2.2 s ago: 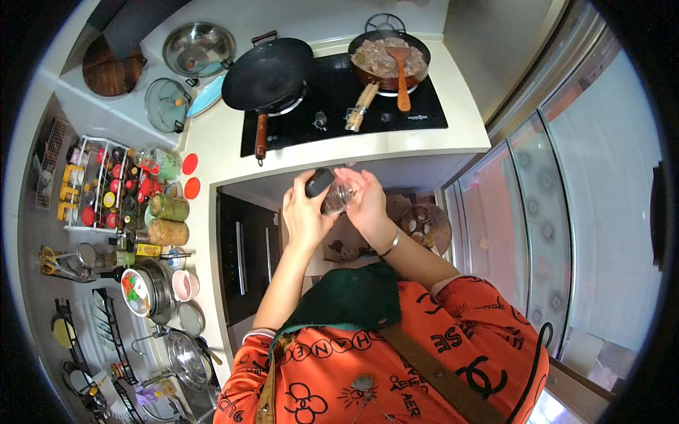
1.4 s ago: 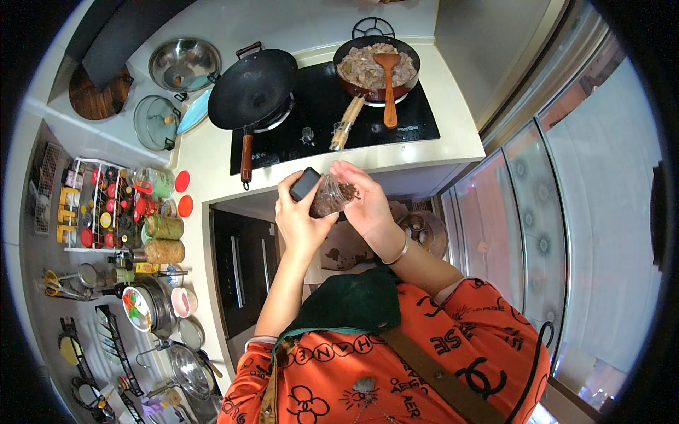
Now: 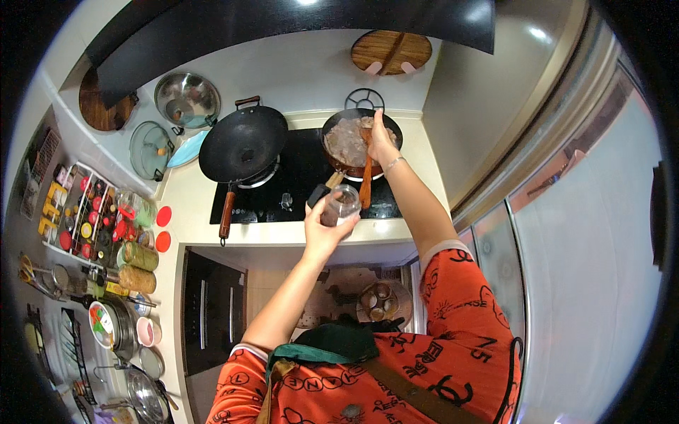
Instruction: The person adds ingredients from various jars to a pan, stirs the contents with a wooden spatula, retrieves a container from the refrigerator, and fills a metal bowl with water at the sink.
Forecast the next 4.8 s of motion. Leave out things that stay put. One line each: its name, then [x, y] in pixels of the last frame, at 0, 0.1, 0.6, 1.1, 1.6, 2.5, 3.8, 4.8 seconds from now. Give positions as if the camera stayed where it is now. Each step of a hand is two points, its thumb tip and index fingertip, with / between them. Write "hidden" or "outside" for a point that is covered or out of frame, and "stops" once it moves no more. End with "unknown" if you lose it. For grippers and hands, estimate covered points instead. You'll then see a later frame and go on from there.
small clear spice jar with white and blue label: [338, 207] [334, 217] [299, 276] [201, 413] outside hidden hidden hidden
black spice jar lid: [317, 195] [312, 203] [235, 323] [180, 421] outside hidden hidden hidden
left hand: [357, 220]/[340, 196] [350, 230]/[335, 207] [298, 285]/[308, 255] [202, 410]/[187, 411] outside unknown
right hand: [380, 108]/[368, 125] [384, 106]/[373, 119] [328, 219]/[292, 237] [182, 423]/[171, 410] outside unknown

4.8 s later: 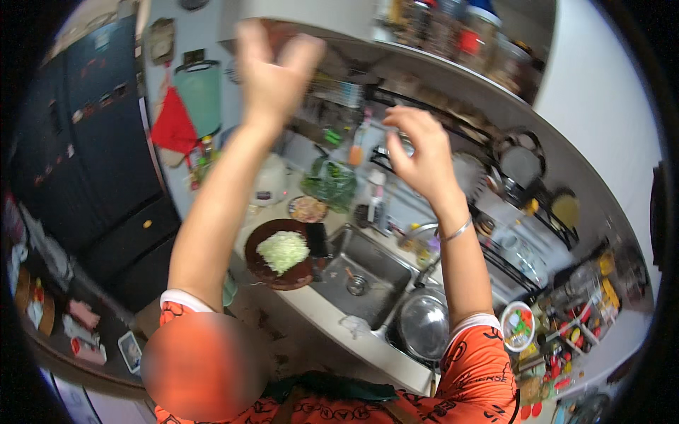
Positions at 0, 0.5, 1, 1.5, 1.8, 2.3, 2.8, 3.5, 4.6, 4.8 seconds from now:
dark refrigerator door with shelves: [106, 127] [106, 127] [106, 127] [118, 126] [122, 126] [172, 111] [178, 87] [163, 96] [166, 99] [137, 104]
jar with beige contents and clear lid: hidden hidden hidden hidden hidden hidden [113, 44] [125, 38] [96, 83] [91, 93]
left hand: [314, 43]/[293, 24] [165, 266]/[162, 248] [104, 257]/[100, 247] [88, 231]/[86, 223] [85, 192]/[83, 184] [101, 117]/[102, 111] [102, 74]/[102, 68] [129, 27]/[132, 23] [102, 16]/[107, 10] [79, 89]/[87, 76]
right hand: [395, 140]/[393, 123] [171, 243]/[166, 240] [135, 217]/[134, 221] [138, 214]/[142, 214] [147, 217]/[148, 219] [180, 215]/[184, 205] [181, 186]/[190, 173] [162, 165]/[179, 148] [162, 167]/[171, 149] [119, 158]/[124, 142]

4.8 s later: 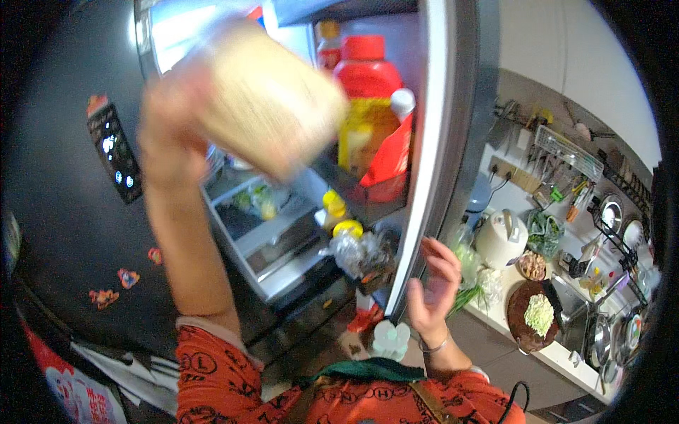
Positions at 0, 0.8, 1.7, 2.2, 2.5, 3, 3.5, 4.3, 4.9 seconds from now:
dark refrigerator door with shelves: [435, 159] [435, 159] [421, 152] [418, 120] [407, 112] [378, 122] stops
jar with beige contents and clear lid: [265, 98] [274, 237] [302, 72] outside stops
left hand: [186, 77]/[208, 42] [276, 249]/[265, 195] unknown
right hand: [409, 283]/[433, 252] [314, 285]/[316, 232] [439, 249]/[436, 245] [445, 242]/[472, 217] [450, 221]/[468, 202] [493, 57]/[486, 41] outside outside outside

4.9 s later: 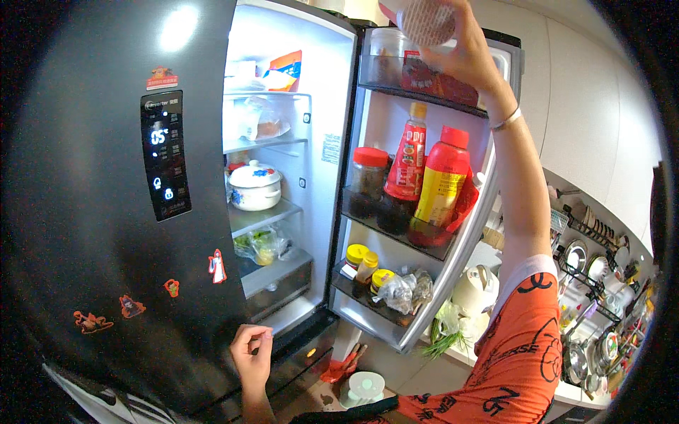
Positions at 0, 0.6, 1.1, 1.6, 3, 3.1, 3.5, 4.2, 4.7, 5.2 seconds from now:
dark refrigerator door with shelves: [424, 185] [424, 185] [424, 185] [432, 222] hidden hidden hidden hidden hidden hidden
small red seasoning container: [422, 18] [446, 7] hidden hidden hidden hidden hidden hidden hidden hidden
left hand: [268, 334]/[267, 331] [283, 337]/[282, 335] [288, 352]/[287, 350] [295, 370]/[295, 368] [447, 302]/[450, 288] [493, 286]/[497, 273] [587, 259]/[594, 248] [640, 249]/[645, 242] [632, 237]/[635, 230] [625, 237]/[631, 230]
right hand: [418, 43]/outside [435, 18]/outside [427, 20]/[430, 9] [527, 92]/[542, 88] [612, 347]/[612, 342] [613, 335]/[614, 331] [634, 256]/[637, 249] unknown

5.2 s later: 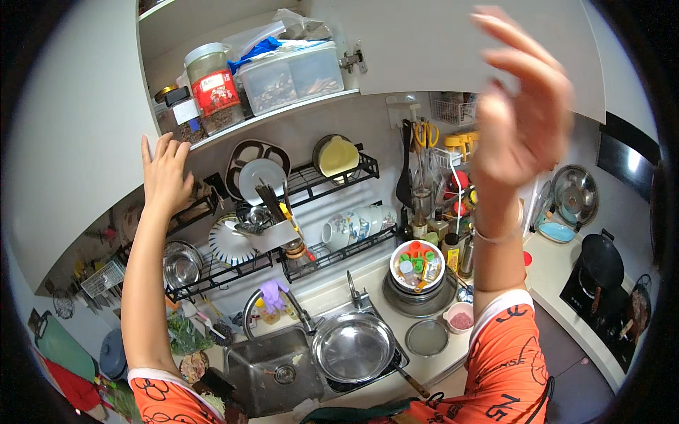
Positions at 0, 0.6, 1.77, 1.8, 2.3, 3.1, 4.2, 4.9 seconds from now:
white cabinet door hinged on the left: [80, 122] [80, 122] [78, 148] [76, 149] [20, 206] [18, 239] [70, 148] [78, 126]
clear plastic bag of dark spices: [306, 28] [301, 21] [292, 29] [291, 28] [290, 30] [284, 32] [298, 25] outside
left hand: [187, 173]/[188, 145] [192, 174]/[192, 145] [176, 167]/[184, 144] [173, 168]/[182, 144] [44, 289]/[35, 272] unknown
right hand: [492, 82]/[486, 45] [308, 29]/[311, 15] [303, 39]/[303, 38] [302, 39]/[302, 37] [310, 39]/[308, 36] [323, 40]/[328, 32] [314, 37]/[314, 13] outside

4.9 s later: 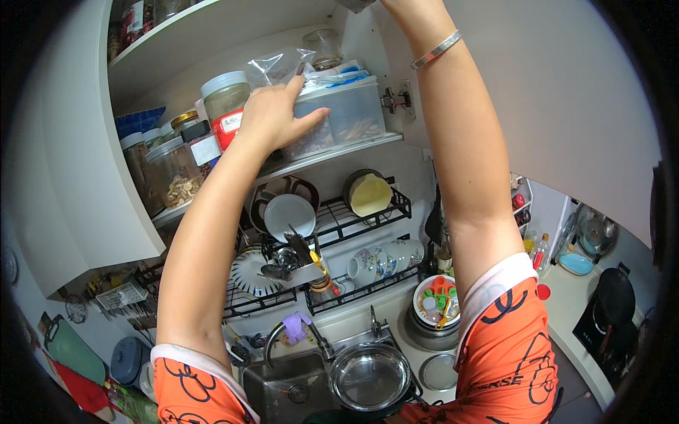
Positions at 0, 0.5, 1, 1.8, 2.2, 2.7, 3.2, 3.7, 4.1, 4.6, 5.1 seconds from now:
tall jar with red label and pale lid: [229, 109] [229, 109] [229, 109] [209, 133] [149, 118] [222, 135] [239, 129] [243, 136] stops
clear plastic bag of dark spices: [359, 4] [328, 2] [307, 57] [321, 63] [321, 63] [321, 63] [321, 63] [332, 63] [337, 61] hidden hidden
blue and clear plastic bag: [297, 76] [289, 79] [283, 85] [280, 67] [274, 96] [265, 97] [270, 93] [290, 79] [302, 75] [300, 78] [300, 70]
left hand: [323, 111]/[301, 79] [324, 116]/[309, 83] [274, 116]/[262, 67] [227, 133]/[171, 101] [166, 101]/[88, 94] [234, 113]/[197, 71] [250, 111]/[215, 64] [288, 100]/[282, 73] [310, 93]/[307, 72] [307, 94]/[303, 71] [310, 87]/[296, 62]
right hand: outside outside [337, 58]/[337, 53] [241, 110]/[224, 89] [245, 92]/[245, 78] [247, 83]/[243, 81] [247, 78]/[236, 53] [374, 95]/[379, 88] [373, 76]/[369, 80] [375, 67]/[371, 65] [360, 48]/[361, 44]

